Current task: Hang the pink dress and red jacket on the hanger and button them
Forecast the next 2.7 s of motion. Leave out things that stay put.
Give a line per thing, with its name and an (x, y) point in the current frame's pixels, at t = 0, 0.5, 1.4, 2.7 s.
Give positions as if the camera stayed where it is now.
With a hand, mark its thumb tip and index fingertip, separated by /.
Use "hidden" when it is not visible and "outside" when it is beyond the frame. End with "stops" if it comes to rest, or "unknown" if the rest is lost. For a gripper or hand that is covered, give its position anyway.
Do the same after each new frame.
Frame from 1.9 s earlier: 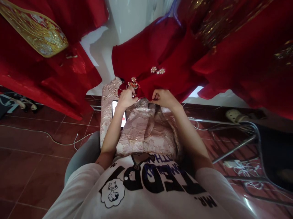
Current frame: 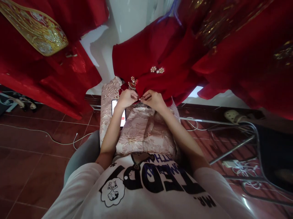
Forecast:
left hand: (135, 101)/(138, 98) (138, 101)/(138, 98) (140, 89)/(138, 87) (153, 77)/(156, 73)
right hand: (141, 101)/(144, 98) (147, 101)/(147, 97) (144, 104)/(148, 101) (153, 112)/(155, 108)

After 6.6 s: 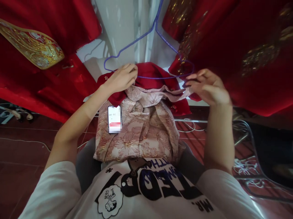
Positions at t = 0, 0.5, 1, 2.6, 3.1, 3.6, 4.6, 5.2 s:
red jacket with pearl buttons: (146, 73) (146, 73) (146, 73) (146, 73) (146, 73) (147, 84) (139, 69) (146, 67)
left hand: (134, 79)/(136, 81) (134, 84)/(135, 87) (134, 84)/(135, 88) (105, 67)/(99, 65) (121, 49)/(115, 47) (116, 76)/(110, 73) (131, 45)/(124, 47) (130, 62)/(123, 65)
right hand: (193, 89)/(198, 78) (221, 72)/(226, 73) (217, 74)/(223, 74) (180, 60)/(182, 65) (180, 62)/(183, 65) (179, 57)/(176, 59) (182, 54)/(176, 61) unknown

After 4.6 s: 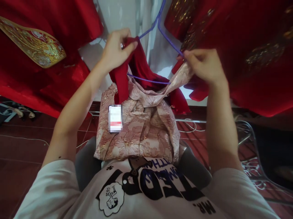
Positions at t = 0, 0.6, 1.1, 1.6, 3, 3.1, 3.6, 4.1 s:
red jacket with pearl buttons: (140, 68) (147, 65) (151, 66) (151, 65) (148, 66) stops
pink brocade dress: (139, 123) (139, 130) stops
left hand: (132, 43)/(125, 46) (131, 61)/(124, 64) (130, 63)/(127, 66) (129, 64)/(126, 67) (146, 79)/(141, 70) (145, 79)/(141, 74) (144, 86)/(146, 82) (146, 83)/(146, 82)

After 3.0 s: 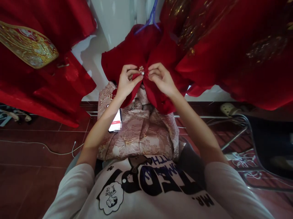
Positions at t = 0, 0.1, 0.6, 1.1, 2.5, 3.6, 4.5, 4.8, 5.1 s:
left hand: (143, 77)/(138, 68) (142, 77)/(138, 72) (142, 84)/(143, 80) (143, 81)/(143, 80) (122, 89)/(121, 84) (126, 90)/(128, 86) (125, 104)/(124, 101) stops
right hand: (144, 76)/(147, 71) (143, 76)/(146, 72) (146, 75)/(147, 70) (145, 78)/(148, 73) (165, 92)/(168, 83) (129, 89)/(130, 83) (141, 95)/(137, 96) (145, 102)/(145, 99) (147, 101)/(146, 96)

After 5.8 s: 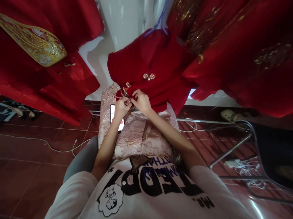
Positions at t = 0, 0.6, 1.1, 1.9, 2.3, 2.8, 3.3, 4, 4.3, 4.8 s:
left hand: (130, 104)/(130, 102) (130, 103)/(130, 100) (129, 103)/(131, 102) (131, 104)/(130, 104) (132, 104)/(131, 104) (134, 102)/(131, 103) (134, 103)/(129, 103) (130, 83)/(132, 86) (131, 90)/(131, 88) (150, 78)/(149, 75)
right hand: (133, 99)/(132, 95) (134, 100)/(131, 96) (135, 100)/(131, 98) (138, 102)/(136, 100) (137, 104)/(134, 101) (136, 104)/(133, 101) (136, 105)/(134, 101) (141, 109)/(142, 104) (141, 110)/(142, 105) (148, 116)/(147, 112)

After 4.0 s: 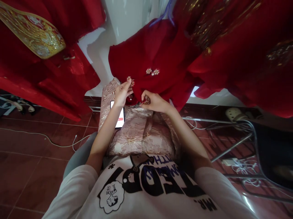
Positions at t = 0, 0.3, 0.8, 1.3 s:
left hand: (132, 79)/(134, 82) (133, 86)/(132, 84) (153, 74)/(152, 71) (158, 73)/(156, 70)
right hand: (142, 106)/(144, 101) (142, 107)/(144, 102) (150, 113)/(149, 109) (152, 113)/(152, 110)

